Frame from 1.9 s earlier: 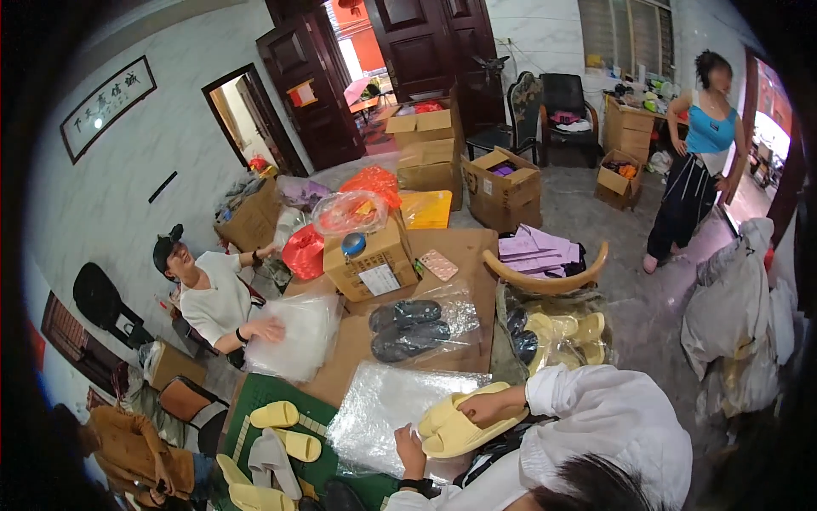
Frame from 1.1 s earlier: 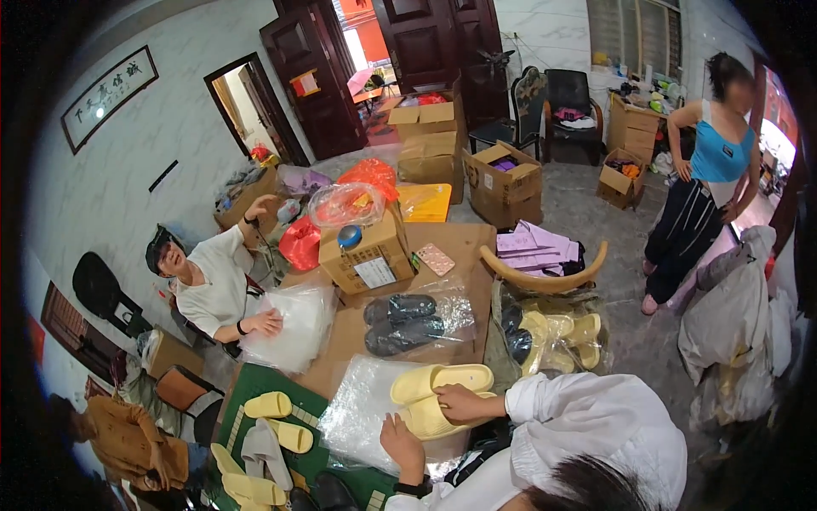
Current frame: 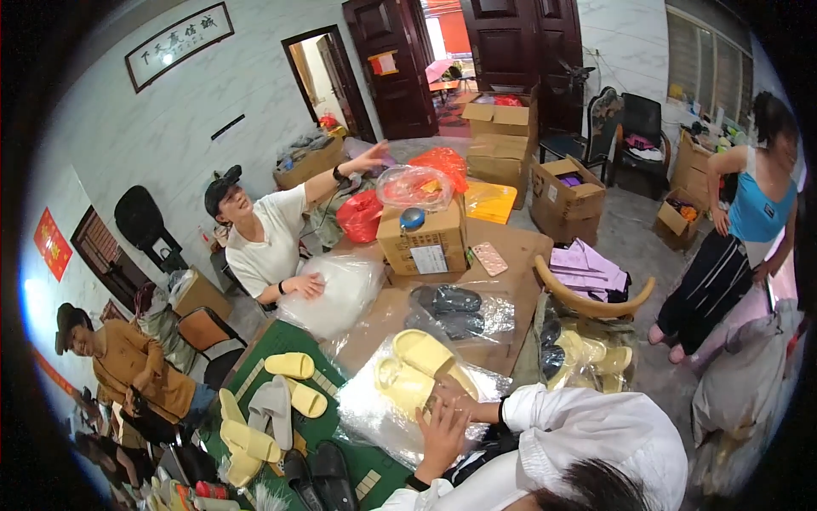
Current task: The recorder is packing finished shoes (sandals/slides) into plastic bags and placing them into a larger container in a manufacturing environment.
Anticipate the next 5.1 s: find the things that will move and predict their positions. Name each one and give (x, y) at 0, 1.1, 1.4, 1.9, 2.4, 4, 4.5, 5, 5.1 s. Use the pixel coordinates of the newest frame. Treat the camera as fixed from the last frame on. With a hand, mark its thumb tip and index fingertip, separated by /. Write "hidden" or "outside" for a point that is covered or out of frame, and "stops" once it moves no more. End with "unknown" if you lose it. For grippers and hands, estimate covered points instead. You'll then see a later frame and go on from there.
pair of yellow slides: (421, 373) (419, 394) (431, 386) (422, 390) (431, 406) (417, 294) stops
pair of black slides: (319, 478) (319, 478) (319, 478) (319, 478) (319, 478) (319, 478) (320, 473) (288, 450) (280, 437)
clear plastic bag: (411, 383) (415, 399) (424, 392) (422, 395) (427, 410) (419, 295) stops
left hand: (462, 426)/(465, 412) (421, 427)/(405, 407) (422, 413)/(410, 395) (421, 393)/(411, 379) (476, 424)/(476, 408) (355, 461)/(337, 470) (339, 468)/(327, 458) (300, 453)/(301, 453) (295, 439)/(293, 440)
right hand: (433, 409)/(433, 397) (439, 395)/(429, 379) (482, 369)/(481, 350) (484, 356)/(465, 365) (449, 395)/(447, 404) (439, 435)/(434, 427) (468, 432)/(468, 425) (459, 435)/(459, 428) (448, 433)/(448, 422)

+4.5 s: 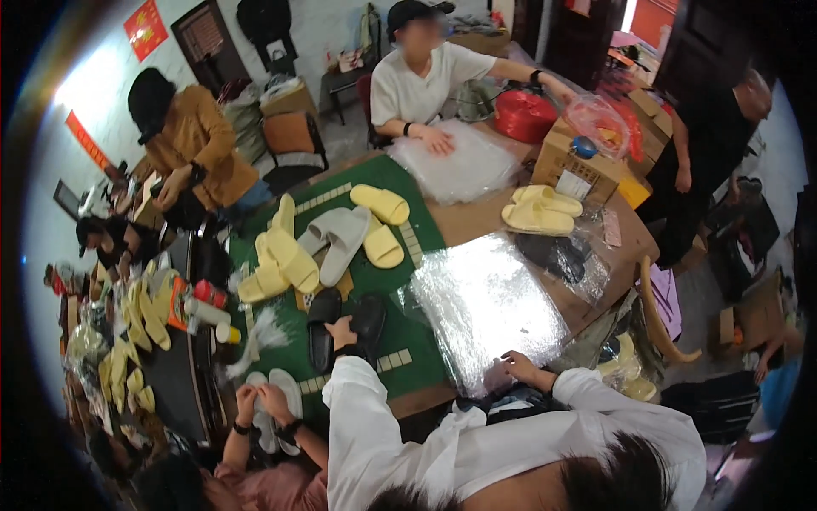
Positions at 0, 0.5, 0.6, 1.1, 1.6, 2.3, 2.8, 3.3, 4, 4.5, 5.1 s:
pair of black slides: (346, 330) (336, 293) (350, 276) (528, 281) (509, 321) (515, 312) (503, 312) (494, 302) (540, 334) (531, 358) (513, 316)
left hand: (356, 331)/(350, 316) (336, 300)/(335, 300) (350, 284)/(344, 283) (489, 280)/(495, 280) (488, 353)/(487, 337) (491, 365)/(493, 365) (489, 374)/(487, 369) (495, 364)/(491, 350) (483, 358)/(477, 346) (466, 330)/(466, 327) (493, 329)/(490, 330)
right hand: (501, 363)/(502, 357) (494, 362)/(494, 354) (489, 354)/(491, 343) (529, 306)/(535, 289) (538, 303)/(535, 308) (541, 292)/(545, 271) (522, 310)/(523, 294) (498, 300)/(500, 291) (552, 328)/(547, 330) (553, 354)/(540, 353) (523, 322)/(520, 312)

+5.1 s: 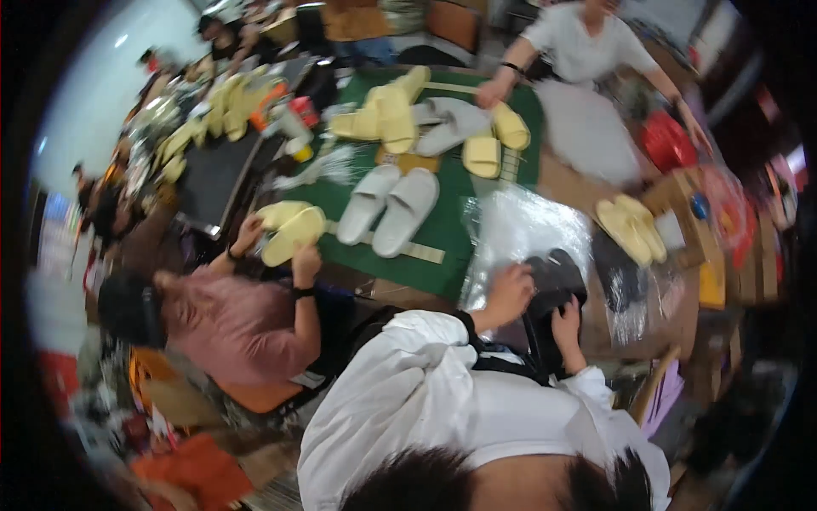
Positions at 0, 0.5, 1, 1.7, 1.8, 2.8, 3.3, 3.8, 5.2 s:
pair of black slides: (553, 296) (546, 220) (537, 208) (534, 242) (533, 243) (629, 241) (624, 233) stops
pair of light grey slides: (388, 208) (388, 208) (388, 208) (388, 208) (388, 208) (392, 207) (395, 208) (445, 181) (549, 286)
clear plastic bag: (530, 255) (530, 234) (534, 237) (541, 258) (540, 259) (630, 248) (623, 244) stops
left hand: (531, 291)/(528, 289) (538, 285)/(540, 266) (524, 303)/(526, 261) (556, 296)/(562, 275) (559, 294)/(564, 273) (388, 209)/(392, 209) (394, 193)/(401, 191) (439, 185)/(449, 184) (486, 335)/(492, 332)
right hand: (556, 310)/(560, 301) (542, 264)/(555, 244) (539, 224)/(548, 220) (560, 281)/(571, 242) (566, 278)/(571, 243) (637, 283)/(644, 270) (572, 330)/(577, 322) (537, 322)/(544, 307) (532, 294)/(540, 287)

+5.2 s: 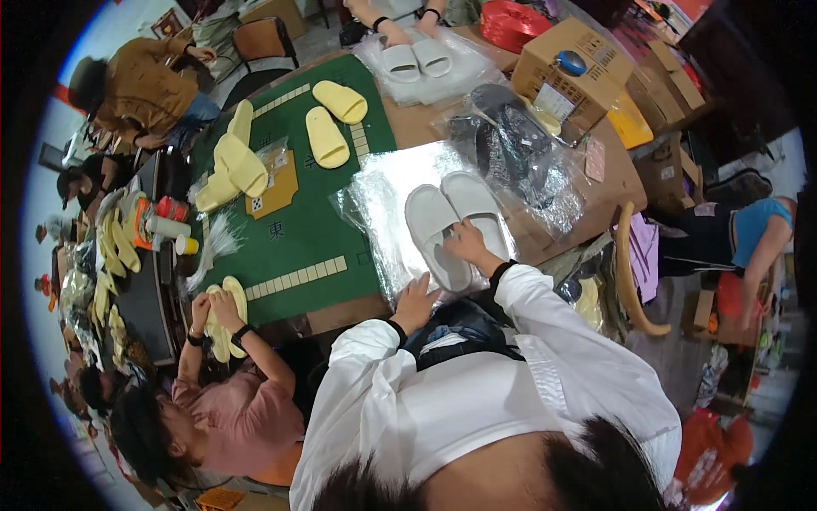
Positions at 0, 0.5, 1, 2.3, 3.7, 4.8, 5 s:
pair of light grey slides: (456, 226) (475, 286) (477, 310) (484, 286) (491, 223) (468, 263) (488, 263)
clear plastic bag: (421, 220) (429, 215) (427, 217) (439, 209) (490, 232) (467, 240) (474, 245)
left hand: (430, 303)/(434, 296) (441, 296)/(439, 279) (423, 285)/(426, 275) (419, 254)/(420, 249) (460, 285)/(471, 280) (412, 213)/(415, 218) (419, 226)/(427, 218)
right hand: (446, 242)/(451, 230) (498, 287)/(494, 283) (497, 312)/(491, 308) (477, 284)/(480, 285) (454, 221)/(461, 209) (482, 260)/(476, 265) (496, 224)/(475, 233)

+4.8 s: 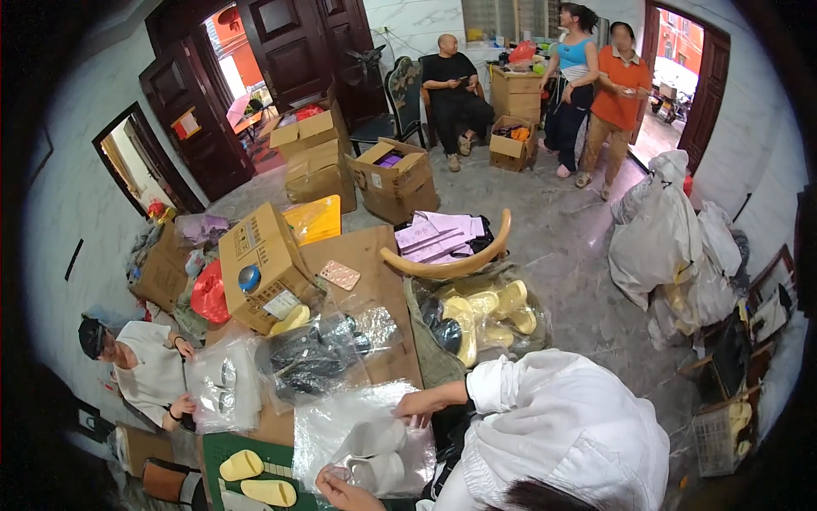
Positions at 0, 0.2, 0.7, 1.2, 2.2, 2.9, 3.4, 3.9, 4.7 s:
pair of yellow slides: (291, 319) (291, 319) (291, 319) (291, 319) (291, 319) (291, 319) (302, 308) (303, 316) (414, 294)
pair of black slides: (304, 358) (304, 358) (304, 358) (304, 358) (304, 358) (304, 358) (295, 347) (283, 350) hidden
pair of light grey slides: (373, 454) (368, 446) (365, 446) (359, 447) (294, 394) (296, 376) (330, 380) (321, 385) (429, 293)
bagged pair of dark slides: (347, 336) (347, 336) (347, 336) (347, 336) (347, 336) (347, 336) (351, 319) (352, 334) hidden
clear plastic bag: hidden hidden hidden (290, 319) (290, 319) (290, 319) (304, 306) (306, 315) hidden
clear plastic bag: (311, 358) (311, 358) (311, 358) (311, 358) (311, 358) (311, 358) (299, 344) (286, 349) hidden
clear plastic bag: (361, 441) (364, 440) (363, 441) (356, 447) (297, 395) (298, 375) (332, 379) (323, 385) (431, 296)
left hand: (327, 476)/(334, 473) (335, 478)/(333, 468) (404, 451)/(401, 441) (359, 488)/(362, 484) (420, 464)/(404, 458) (423, 464)/(406, 460) (425, 467)/(404, 461) (424, 467)/(399, 458) (429, 414)/(418, 406)
right hand: (394, 419)/(401, 422) (360, 408)/(365, 425) (381, 439)/(377, 426) (361, 418)/(356, 413) (307, 356)/(306, 354) (316, 336)/(321, 340) (344, 336)/(348, 340) (321, 338)/(325, 341) (493, 206)/(489, 202)

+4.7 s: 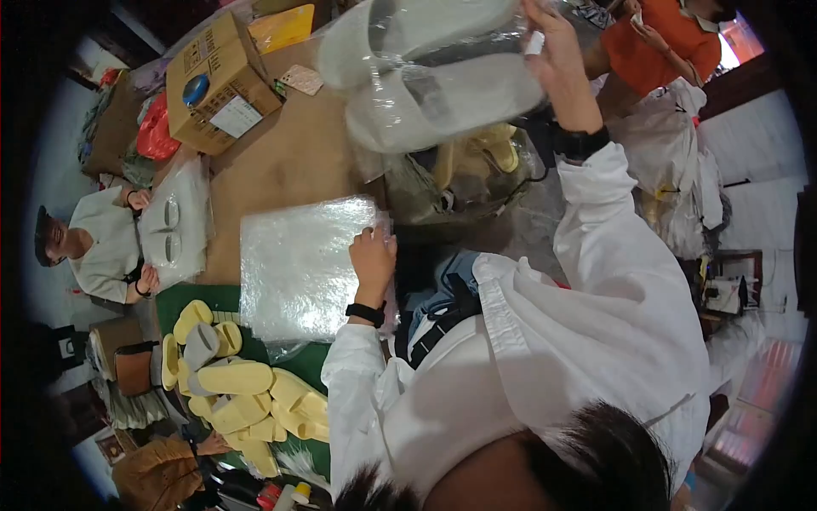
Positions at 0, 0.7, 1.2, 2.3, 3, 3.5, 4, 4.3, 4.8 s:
pair of yellow slides: (394, 85) (585, 88) (539, 106) hidden hidden hidden hidden hidden hidden
pair of black slides: hidden hidden hidden (447, 109) (426, 122) stops
pair of light grey slides: (434, 66) (515, 148) (464, 164) (427, 178) (440, 190) stops
clear plastic bag: hidden hidden hidden (449, 107) (428, 122) stops
clear plastic bag: (434, 73) (520, 147) (470, 163) (427, 178) (441, 189) stops
large green woven sack: (460, 172) (454, 156) (450, 159) (451, 154) (440, 155) (446, 164) (431, 170) (432, 180) (434, 180)
left hand: (394, 240)/(381, 228) (439, 231)/(437, 224) (399, 237)/(399, 231) (437, 251)/(435, 247) (446, 252)/(455, 242) (454, 259)/(452, 261) (459, 253)/(457, 255) (456, 250)/(453, 250) (441, 229)/(440, 230)
right hand: (529, 6)/(525, 2) (577, 120)/(577, 117) (534, 142)/(530, 141) (451, 153)/(449, 153) (514, 167)/(504, 167) (457, 152)/(457, 161) (394, 175)/(394, 183) (392, 192)/(388, 200) (399, 178)/(391, 186)

